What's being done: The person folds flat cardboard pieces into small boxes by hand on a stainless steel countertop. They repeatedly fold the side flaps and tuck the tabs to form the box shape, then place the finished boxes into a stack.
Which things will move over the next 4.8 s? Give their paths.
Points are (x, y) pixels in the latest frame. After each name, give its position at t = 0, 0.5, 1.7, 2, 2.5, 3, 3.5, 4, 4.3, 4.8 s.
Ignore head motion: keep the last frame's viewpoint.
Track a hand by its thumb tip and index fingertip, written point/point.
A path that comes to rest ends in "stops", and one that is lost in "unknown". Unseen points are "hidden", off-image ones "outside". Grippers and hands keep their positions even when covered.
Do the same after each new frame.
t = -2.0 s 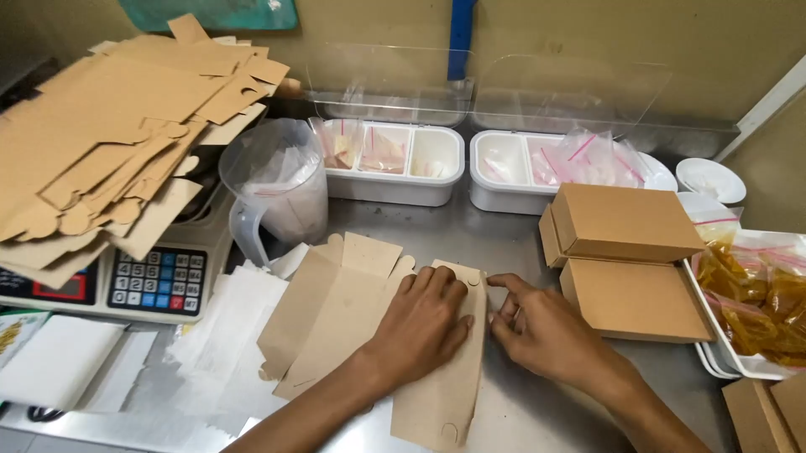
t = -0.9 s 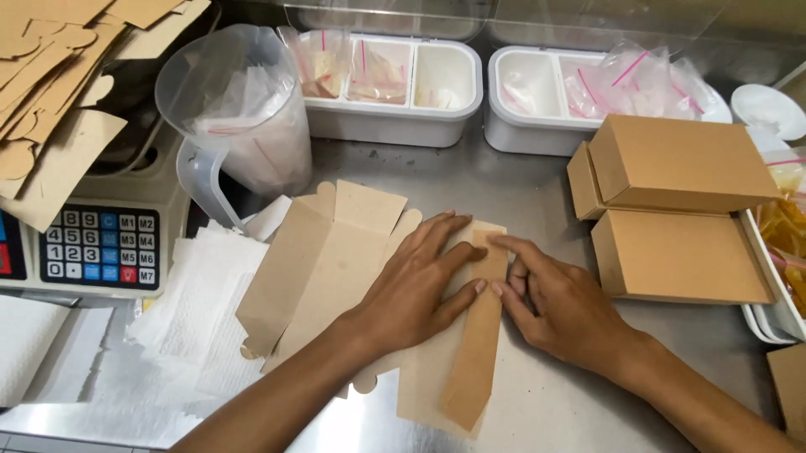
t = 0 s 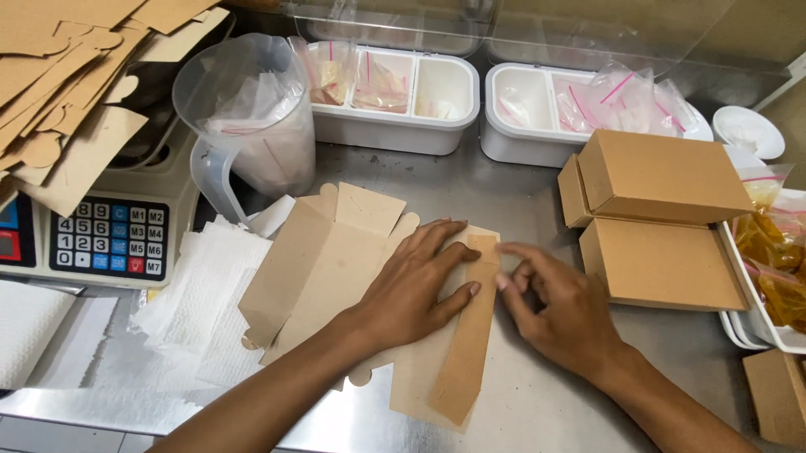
flat die-cut cardboard box blank: (371, 296) (372, 296) (370, 296) (370, 297) (371, 298) (371, 300) (372, 298) (368, 300) (369, 305) (455, 291)
left hand: (477, 288)/(474, 259) (465, 289)/(469, 264) (476, 287)/(473, 258) (477, 290)/(473, 257) (470, 288)/(476, 242) (464, 287)/(468, 224) (464, 289)/(465, 219) (470, 293)/(454, 196) (446, 270)/(446, 180) (300, 238)/(368, 159)
right hand: (501, 281)/(499, 251) (476, 339)/(486, 249) (469, 360)/(482, 238) (467, 391)/(472, 246) (492, 288)/(494, 226) (460, 399)/(473, 247) (479, 324)/(491, 233) (478, 370)/(461, 279) (494, 351)/(470, 330) (592, 336)/(615, 295)

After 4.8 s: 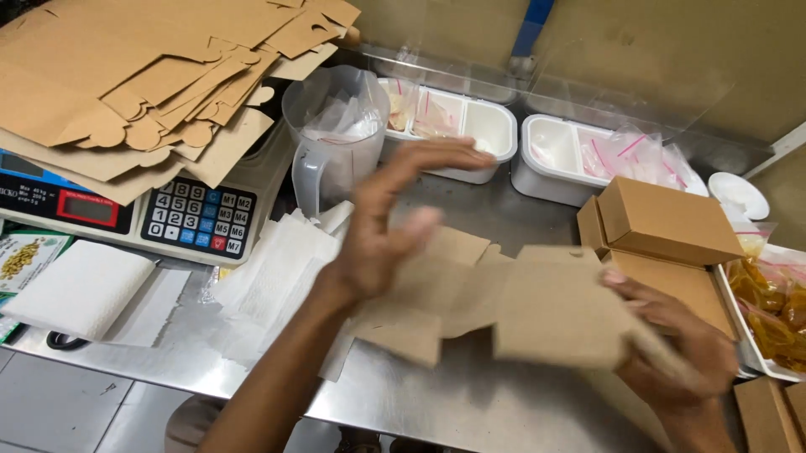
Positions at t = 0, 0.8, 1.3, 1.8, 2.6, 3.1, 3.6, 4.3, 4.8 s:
flat die-cut cardboard box blank: (491, 296) (471, 335) (452, 311) stops
left hand: (441, 212)/(480, 166) (529, 350)/(529, 298) (527, 366)/(559, 304) (519, 369)/(550, 323) (509, 372)/(544, 329) stops
right hand: (613, 342)/(634, 308) (578, 344)/(600, 356) (559, 356)/(549, 332) (548, 333)/(562, 302) (564, 337)/(576, 309) (520, 379)/(558, 308) (503, 403)/(542, 309) (524, 385)/(555, 317) (529, 386)/(545, 326)

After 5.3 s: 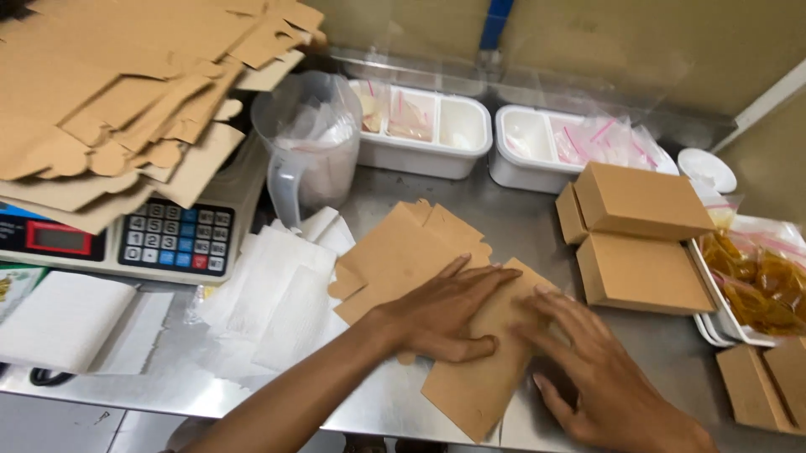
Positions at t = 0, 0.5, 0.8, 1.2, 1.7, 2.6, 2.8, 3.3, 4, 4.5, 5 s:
flat die-cut cardboard box blank: (441, 312) (478, 308) (614, 279) (497, 288) (512, 323) (487, 338) (486, 329) (477, 323) (474, 325) (481, 316) (491, 307)
left hand: (495, 348)/(520, 275) (502, 280)/(519, 207) (405, 250)/(439, 162) (513, 298)/(516, 254) (519, 340)/(528, 294) (529, 385)/(548, 337) (533, 380)/(560, 326) (533, 397)/(564, 358) (532, 388)/(562, 358) (531, 385)/(563, 357) (536, 399)/(571, 351)
right hand: (537, 377)/(510, 326) (578, 380)/(567, 344) (688, 295)/(716, 306) (575, 331)/(590, 300) (605, 362)/(623, 336) (599, 373)/(610, 391) (607, 387)/(596, 391) (593, 356)/(599, 355) (531, 416)/(566, 396) (450, 409)/(466, 407) (380, 430)/(393, 427)

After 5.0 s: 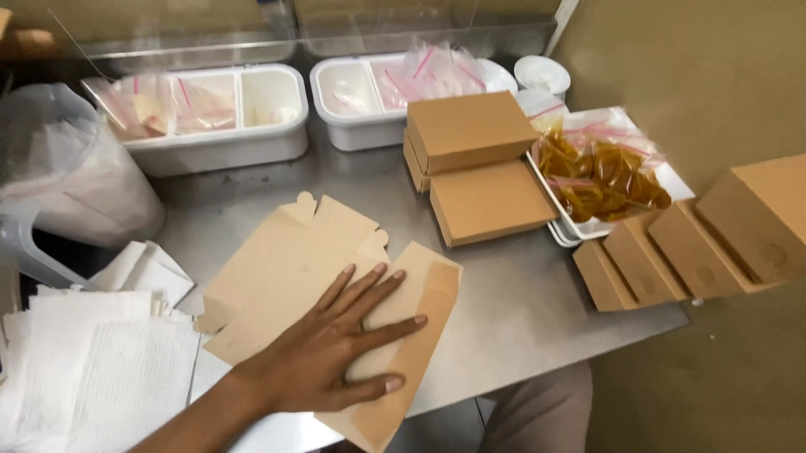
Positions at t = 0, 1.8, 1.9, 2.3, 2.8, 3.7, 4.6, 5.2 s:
flat die-cut cardboard box blank: (334, 308) (336, 313) (334, 314) (340, 330) (320, 307) (321, 300) (326, 293) (326, 293)
left hand: (400, 389)/(426, 325) (407, 398)/(416, 337) (378, 353)/(404, 320) (413, 452)/(443, 350) (396, 406)/(419, 332) (395, 402)/(411, 353) (395, 389)/(413, 348) (393, 382)/(411, 347)

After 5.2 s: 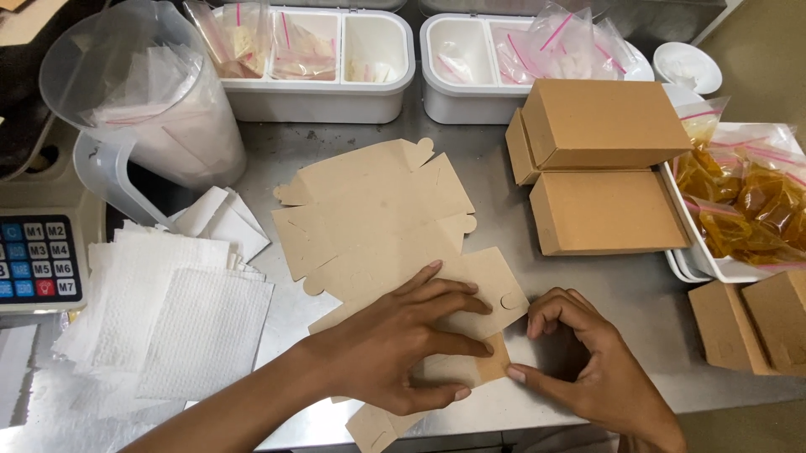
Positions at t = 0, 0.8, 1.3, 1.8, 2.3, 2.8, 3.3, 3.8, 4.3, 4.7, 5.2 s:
flat die-cut cardboard box blank: (397, 274) (384, 273) (377, 266) (382, 268) (383, 265) (383, 265) (384, 263) (384, 276) (401, 299) (389, 284) (381, 279)
left hand: (465, 394)/(487, 358) (454, 362)/(485, 342) (407, 375)/(465, 291) (408, 378)/(464, 295) (409, 374)/(461, 294) (404, 371)/(460, 291) (408, 372)/(461, 289) (431, 380)/(458, 328) outside/(393, 441) (374, 378)/(365, 358) (373, 387)/(375, 374)
right hand: (508, 366)/(534, 342) outside/(411, 425) (418, 398)/(433, 396) (416, 397)/(431, 391) (408, 403)/(423, 399) (399, 390)/(427, 393) (408, 393)/(430, 392) (543, 356)/(535, 345) (530, 365)/(505, 318) (484, 324)/(504, 305) (494, 325)/(490, 316)

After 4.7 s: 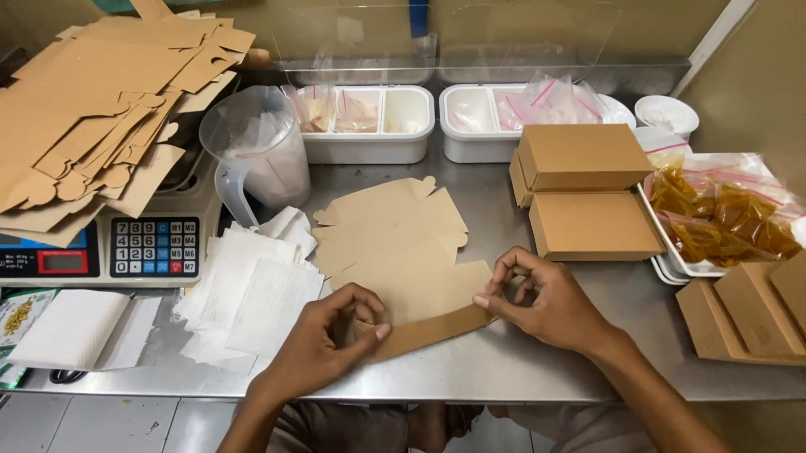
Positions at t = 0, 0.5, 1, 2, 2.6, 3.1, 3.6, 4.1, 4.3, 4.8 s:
flat die-cut cardboard box blank: (403, 267) (398, 265) (395, 259) (392, 257) stops
left hand: (389, 333)/(383, 319) (387, 334)/(390, 328) (392, 332)/(402, 319) (460, 305)/(457, 294) (456, 308)/(445, 307) (454, 307)/(450, 306) (453, 311)/(449, 308) (347, 328)/(367, 313) (339, 341)/(362, 323) (383, 332)/(374, 297)
right hand: (478, 304)/(494, 290) (489, 309)/(485, 302) (495, 295)/(491, 292) (486, 292)/(476, 271) (478, 286)/(474, 261) (480, 292)/(474, 260) (480, 288)/(472, 260) (477, 289)/(443, 294) (461, 295)/(435, 304) (405, 324)/(432, 304)

